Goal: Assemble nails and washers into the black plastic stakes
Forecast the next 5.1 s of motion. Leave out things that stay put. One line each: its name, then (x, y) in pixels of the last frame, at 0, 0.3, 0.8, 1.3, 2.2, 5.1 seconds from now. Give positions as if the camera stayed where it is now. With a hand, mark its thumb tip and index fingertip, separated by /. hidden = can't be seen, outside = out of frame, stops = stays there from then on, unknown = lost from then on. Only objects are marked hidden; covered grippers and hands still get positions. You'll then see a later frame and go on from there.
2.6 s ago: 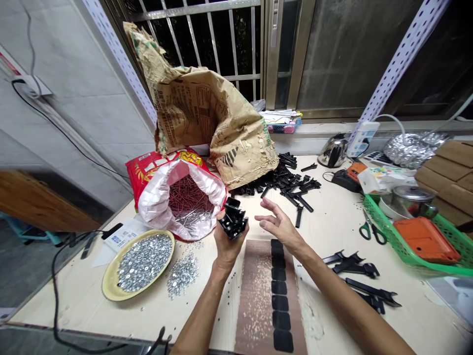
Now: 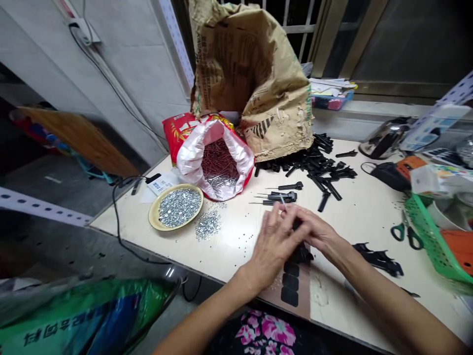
black plastic stake with nail: (299, 242) (294, 225) (289, 228) (292, 227) (305, 226) hidden
left hand: (285, 237)/(301, 224) (226, 211)/(228, 209) (228, 208)/(230, 209) (239, 214)/(241, 216) (263, 214)/(262, 214) (279, 220)/(279, 214)
right hand: (288, 208)/(281, 208) (283, 210)/(278, 202) (277, 219)/(273, 218) (278, 219)/(273, 218) (275, 218)/(271, 216) (309, 244)/(308, 247)

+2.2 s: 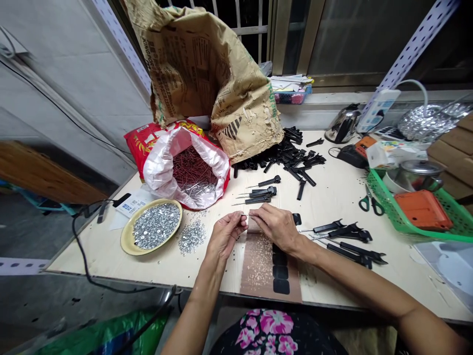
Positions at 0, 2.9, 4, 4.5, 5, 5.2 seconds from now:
black plastic stake with nail: hidden (264, 197) (263, 198) (260, 199) (267, 209) (269, 209)
left hand: (242, 215)/(243, 216) (261, 218)/(261, 212) (220, 226)/(222, 222) (220, 215)/(222, 216) (229, 208)/(228, 210) (230, 208)/(230, 210)
right hand: (255, 217)/(252, 216) (291, 235)/(291, 237) (245, 205)/(248, 205) (243, 201)/(241, 202) (243, 209)/(242, 209) (246, 209)/(244, 210)

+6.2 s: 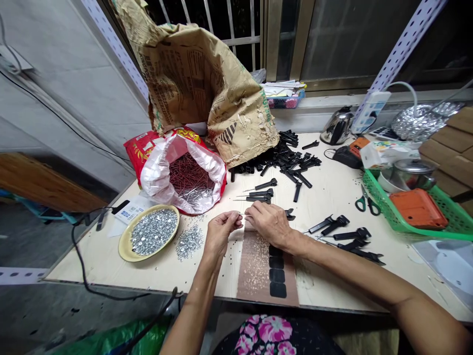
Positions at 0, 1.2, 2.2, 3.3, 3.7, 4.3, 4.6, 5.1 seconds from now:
black plastic stake with nail: (279, 214) (292, 224) (337, 220) hidden hidden hidden hidden hidden
black plastic stake with nail: (259, 199) (259, 199) (259, 199) (259, 199) (259, 201) (255, 205) (252, 212) (256, 220)
left hand: (238, 213)/(239, 215) (256, 218)/(256, 221) (256, 225)/(254, 217) (254, 227)/(255, 221) (206, 230)/(208, 226) (204, 217)/(206, 218) (209, 219)/(210, 219) (209, 219)/(212, 220)
right hand: (248, 215)/(250, 216) (266, 220)/(264, 220) (288, 238)/(287, 245) (273, 209)/(274, 210) (243, 200)/(246, 202) (245, 206)/(239, 205) (243, 211)/(235, 209) (247, 219)/(241, 219)

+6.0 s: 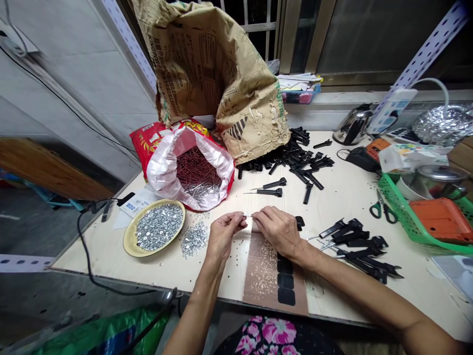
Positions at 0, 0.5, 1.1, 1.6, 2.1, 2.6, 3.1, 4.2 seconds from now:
black plastic stake with nail: (285, 221) (286, 225) (288, 227) (292, 223) (291, 224) (308, 227) hidden hidden
left hand: (242, 214)/(243, 215) (247, 216)/(247, 216) (250, 218)/(250, 217) (252, 217)/(252, 219) (256, 219)/(256, 220) (271, 223)/(270, 218) (268, 225)/(264, 212) (265, 225)/(261, 214)
right hand: (257, 219)/(255, 218) (259, 220)/(259, 219) (260, 220)/(260, 221) (262, 220)/(261, 222) (266, 221)/(262, 219) (288, 223)/(285, 223) (296, 247)/(295, 250) (322, 241)/(326, 243)

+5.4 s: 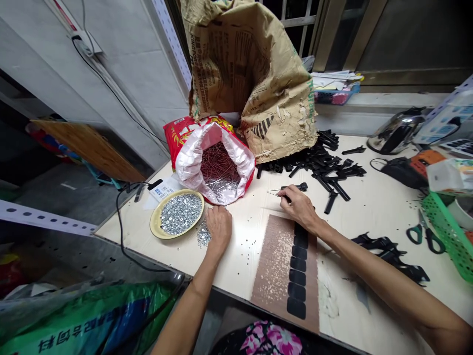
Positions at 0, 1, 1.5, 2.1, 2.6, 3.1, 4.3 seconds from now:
black plastic stake with nail: (293, 201) (285, 225) (292, 228) (306, 229) (305, 230) (316, 229) (321, 224)
left hand: (227, 212)/(227, 212) (253, 212)/(251, 214) (260, 214)/(258, 211) (267, 218)/(266, 216) (275, 216)/(271, 215) (280, 219)/(275, 219) (280, 214)/(276, 225)
right hand: (284, 199)/(278, 196) (269, 222)/(263, 217) (272, 220)/(268, 217) (278, 222)/(277, 224) (281, 222)/(281, 224) (287, 222)/(287, 225) (291, 219)/(291, 223)

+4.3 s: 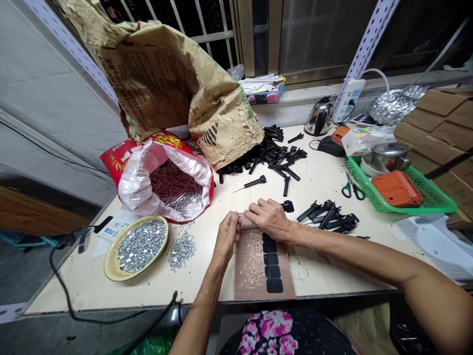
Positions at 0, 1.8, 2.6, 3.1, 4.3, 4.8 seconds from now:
black plastic stake with nail: (275, 209) (272, 213) (247, 232) (261, 225) (259, 227) (257, 227)
left hand: (239, 213)/(239, 224) (233, 212)/(234, 222) (228, 228)/(227, 239) (222, 255)/(220, 263) (204, 234)/(206, 234) (233, 225)/(232, 224)
right hand: (249, 214)/(251, 218) (244, 215)/(244, 216) (237, 232)/(239, 237) (250, 223)/(250, 225) (248, 226)/(244, 227) (246, 226)/(240, 223)

